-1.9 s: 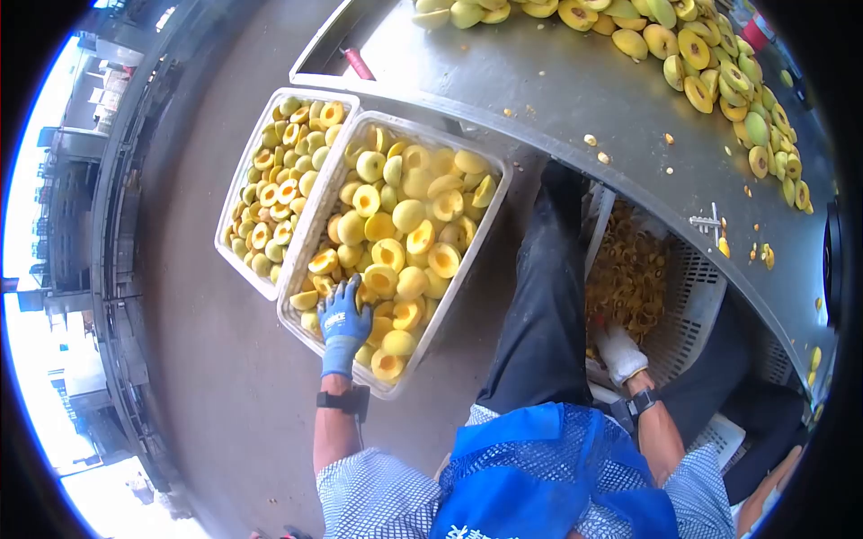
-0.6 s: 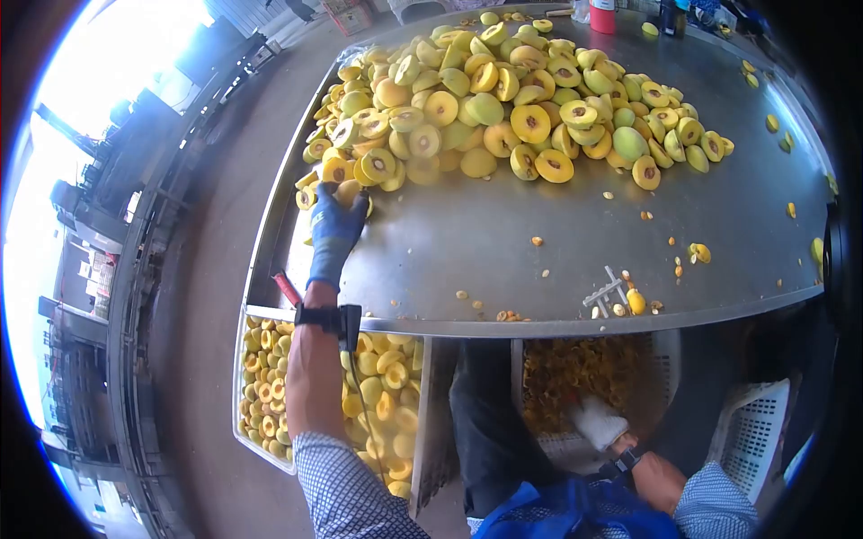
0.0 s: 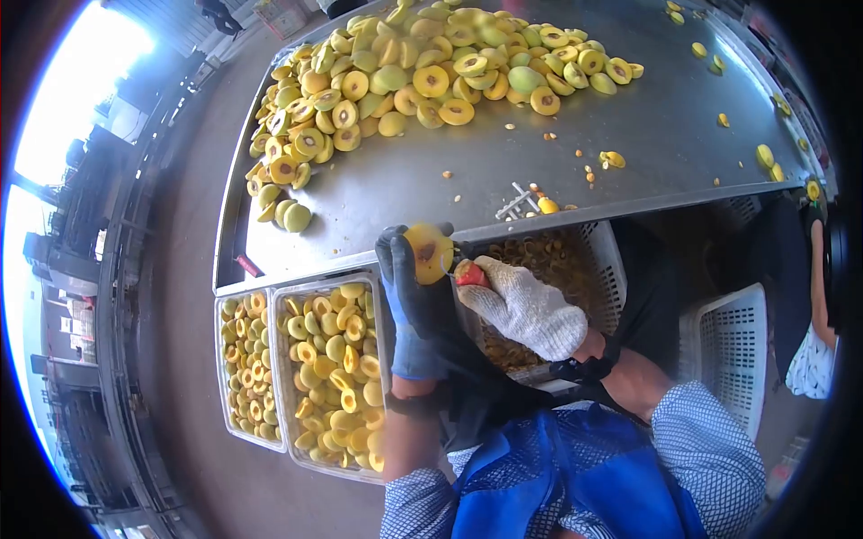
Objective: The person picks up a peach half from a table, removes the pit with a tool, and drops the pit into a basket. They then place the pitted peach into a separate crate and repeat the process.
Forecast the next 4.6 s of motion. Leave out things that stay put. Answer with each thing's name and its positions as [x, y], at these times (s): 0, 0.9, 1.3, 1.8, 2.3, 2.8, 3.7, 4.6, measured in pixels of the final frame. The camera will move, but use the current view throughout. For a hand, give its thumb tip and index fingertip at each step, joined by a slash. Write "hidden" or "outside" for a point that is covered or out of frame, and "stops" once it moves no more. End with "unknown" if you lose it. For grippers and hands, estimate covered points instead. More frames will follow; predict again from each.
red-handled pitting tool: [467, 272] [509, 289] [546, 329] [563, 312] [544, 321] [527, 329] [522, 263] [523, 271]
yellow peach half: [426, 253] [489, 257] [531, 284] [340, 310] hidden hidden hidden hidden
yellow-green peach half: [297, 217] [297, 217] [297, 217] [297, 217] [296, 214] [335, 229] [500, 252] [506, 253]
left hand: [392, 241]/[413, 229] [486, 241]/[495, 230] [504, 266]/[529, 265] [329, 285]/[337, 283] [309, 221]/[285, 205] [305, 223]/[326, 207] [471, 239]/[497, 231] [493, 236]/[503, 237]
right hand: [464, 291]/[470, 274] [519, 287]/[511, 324] [565, 326]/[545, 354] [564, 319]/[566, 343] [517, 354]/[525, 355] [527, 341]/[533, 343] [516, 278]/[527, 268] [522, 300]/[512, 283]

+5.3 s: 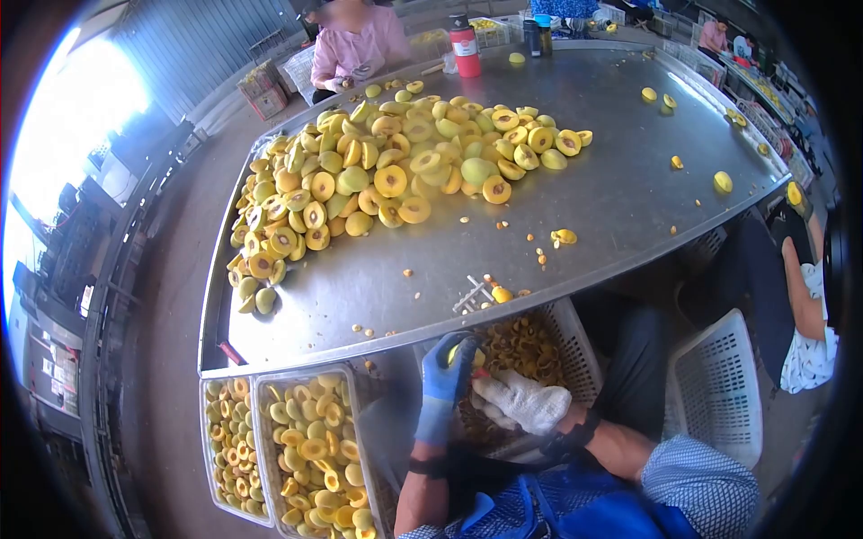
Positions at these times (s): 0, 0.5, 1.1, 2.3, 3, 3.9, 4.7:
red-handled pitting tool: [479, 373] [475, 371] [480, 384] [498, 366] [505, 307] [495, 333] [495, 354]
yellow peach half: [391, 213] [391, 213] [391, 213] [387, 214] [477, 325] [473, 337] [482, 336]
left hand: [469, 341]/[475, 340] [460, 335]/[471, 332] [448, 341]/[486, 342] [390, 219]/[378, 205] [454, 320]/[472, 305] [461, 333]/[469, 321] [464, 330]/[478, 320]
right hand: [482, 391]/[472, 400] [480, 375]/[476, 398] [494, 382]/[483, 408] [497, 379]/[500, 396] [489, 325]/[499, 305] [487, 347]/[493, 328] [489, 368]/[490, 377]

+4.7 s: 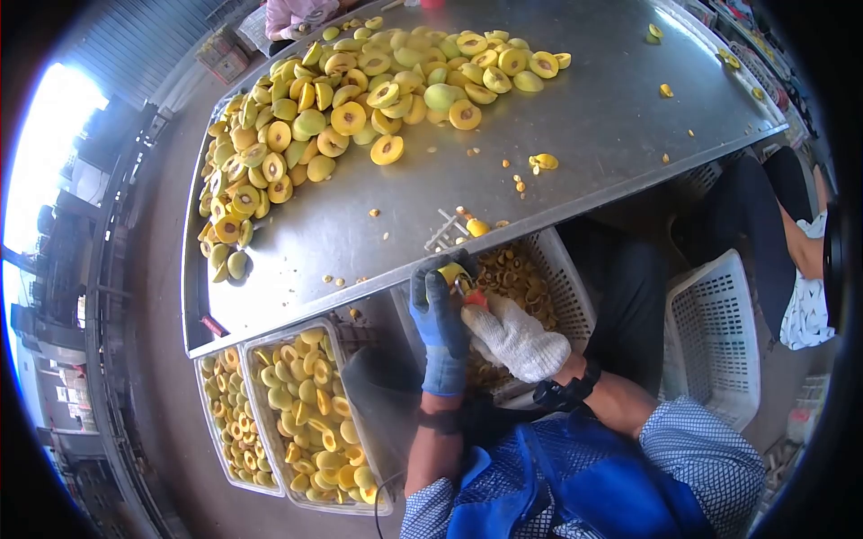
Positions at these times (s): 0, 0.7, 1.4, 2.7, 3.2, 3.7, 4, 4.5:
red-handled pitting tool: [472, 296] [471, 316] [476, 343] [471, 274] [462, 308] [466, 325] [482, 340] [499, 302]
yellow peach half: [453, 278] [461, 292] [473, 313] hidden hidden hidden hidden hidden
yellow peach half: [387, 150] [387, 150] [387, 150] [413, 248] [443, 289] [463, 295] [404, 321] hidden
left hand: [431, 272]/[449, 259] [461, 278]/[469, 276] [436, 293]/[486, 297] [412, 247]/[399, 224] [424, 280]/[438, 270] [441, 277]/[461, 276] [398, 299]/[406, 301] [381, 102]/[362, 90]
right hand: [464, 313]/[469, 321] [470, 329]/[465, 341] [484, 356]/[479, 363] [467, 294]/[468, 277] [454, 325]/[466, 316] [475, 321]/[465, 348] [495, 335]/[491, 361] [500, 313]/[496, 325]

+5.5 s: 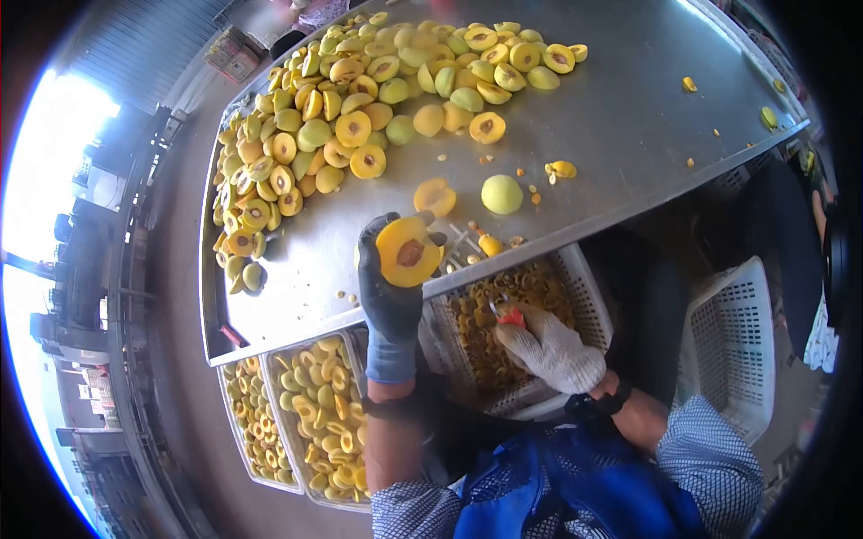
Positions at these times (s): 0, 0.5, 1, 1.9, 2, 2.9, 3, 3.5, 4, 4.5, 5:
red-handled pitting tool: [508, 315] [489, 326] [488, 335] [494, 366] [512, 366] [457, 332] [455, 329] [466, 319] [473, 329] [475, 351] [507, 332]
large yellow peach half: [407, 252] [461, 306] [472, 309] [488, 333] [455, 336] hidden hidden hidden hidden hidden hidden
pale yellow peach half: hidden [372, 264] [372, 264] [372, 264] [372, 264] [400, 298] [431, 308] [449, 302] [467, 309] [481, 325] [322, 357]
left hand: [381, 241]/[399, 218] [461, 299]/[453, 285] [473, 296]/[477, 287] [453, 316]/[495, 312] [419, 314]/[455, 310] [401, 290]/[395, 268] [409, 302]/[421, 285] [415, 299]/[437, 277] [448, 289]/[465, 289] [452, 302]/[489, 307] [341, 347]/[325, 330]
right hand: [501, 340]/[506, 328] [480, 343]/[488, 337] [483, 355]/[479, 360] [504, 375]/[494, 382] [520, 370]/[511, 382] [453, 351]/[461, 339] [447, 348]/[458, 334] [458, 335]/[466, 326] [464, 349]/[465, 340] [486, 364]/[472, 368] [513, 337]/[510, 363]

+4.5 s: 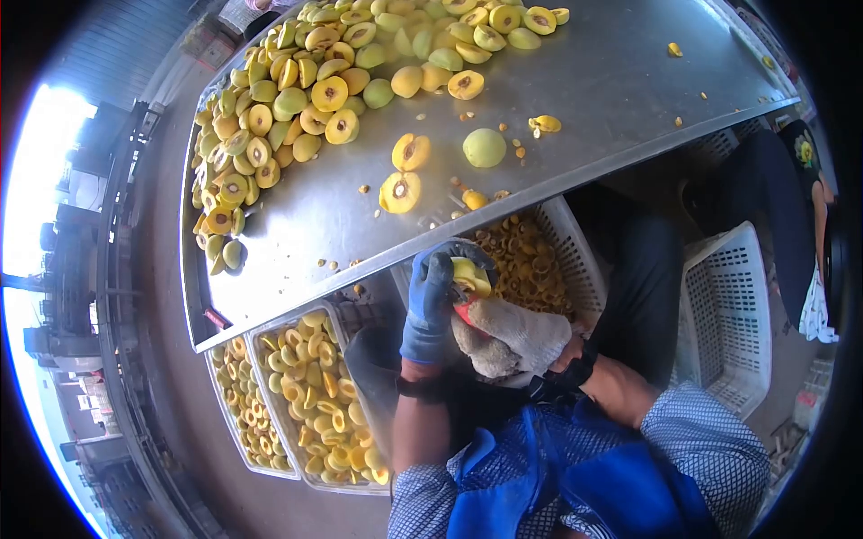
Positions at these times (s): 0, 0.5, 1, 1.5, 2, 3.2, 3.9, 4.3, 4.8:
red-handled pitting tool: [464, 309] [497, 288] [488, 259] [463, 274] [467, 285] [480, 330] [501, 295] [514, 285] [493, 263]
pale yellow peach half: [469, 276] [303, 325] hidden hidden hidden hidden hidden hidden hidden
yellow peach half: [399, 191] [399, 191] [408, 209] [442, 255] [457, 262] [488, 302] [301, 333] hidden hidden
orange-yellow peach half: [411, 152] [411, 152] [411, 152] [411, 152] [411, 152] [411, 152] [411, 152] [427, 150] [468, 243]
left hand: [436, 253]/[477, 260] [321, 314]/[304, 296] [416, 212]/[396, 186] [405, 257]/[430, 228] [433, 243]/[454, 243] [470, 276]/[501, 284] [322, 324]/[303, 311] [434, 154]/[416, 140] [436, 243]/[452, 212]
right hand: [477, 321]/[461, 329] [503, 293]/[502, 322] [485, 278]/[487, 274] [459, 294]/[467, 283] [461, 308]/[463, 300] [490, 332]/[481, 351] [508, 308]/[500, 323] [515, 296]/[514, 316] [480, 278]/[486, 267]

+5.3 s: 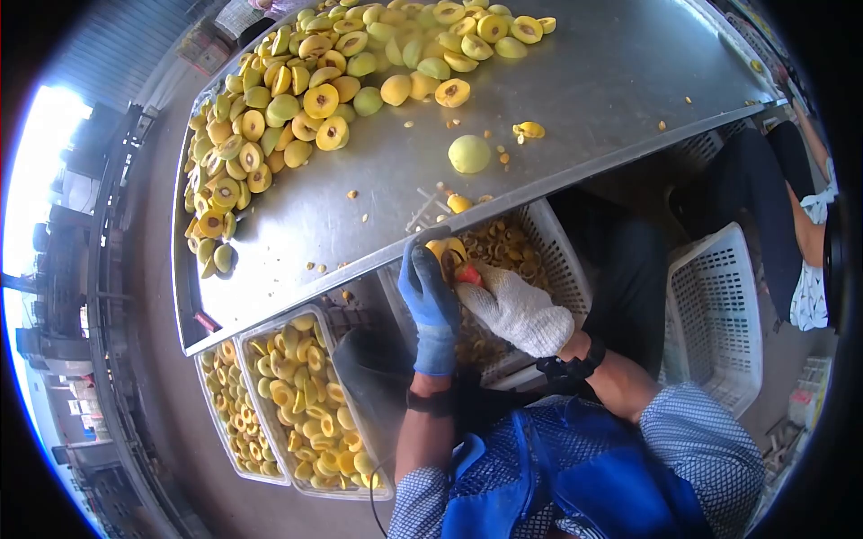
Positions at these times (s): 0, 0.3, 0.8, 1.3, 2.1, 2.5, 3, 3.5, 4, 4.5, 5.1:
red-handled pitting tool: [467, 274] [469, 284] [465, 285] [467, 285] [470, 289] [475, 289] [471, 316] [482, 306] [484, 330] [503, 306] [513, 285]
orange-yellow peach half: [446, 255] [451, 269] [455, 263] [457, 264] [463, 268] [467, 274] [468, 285] [480, 288] [487, 302] [373, 343] hidden
left hand: [418, 246]/[439, 234] [433, 237]/[453, 246] [435, 244]/[453, 246] [431, 248]/[450, 248] [446, 254]/[461, 253] [440, 250]/[467, 250] [476, 268]/[482, 273] [468, 266]/[483, 272] [487, 277]/[495, 294] [373, 317]/[369, 321] [493, 167]/[477, 131]
right hand: [457, 287]/[467, 286] [469, 301]/[465, 298] [458, 303]/[461, 300] [462, 296]/[465, 299] [465, 308]/[467, 302] [476, 297]/[475, 324] [486, 310]/[476, 335] [482, 319]/[485, 346] [493, 330]/[487, 353] [512, 299]/[512, 331] [516, 300]/[507, 311]

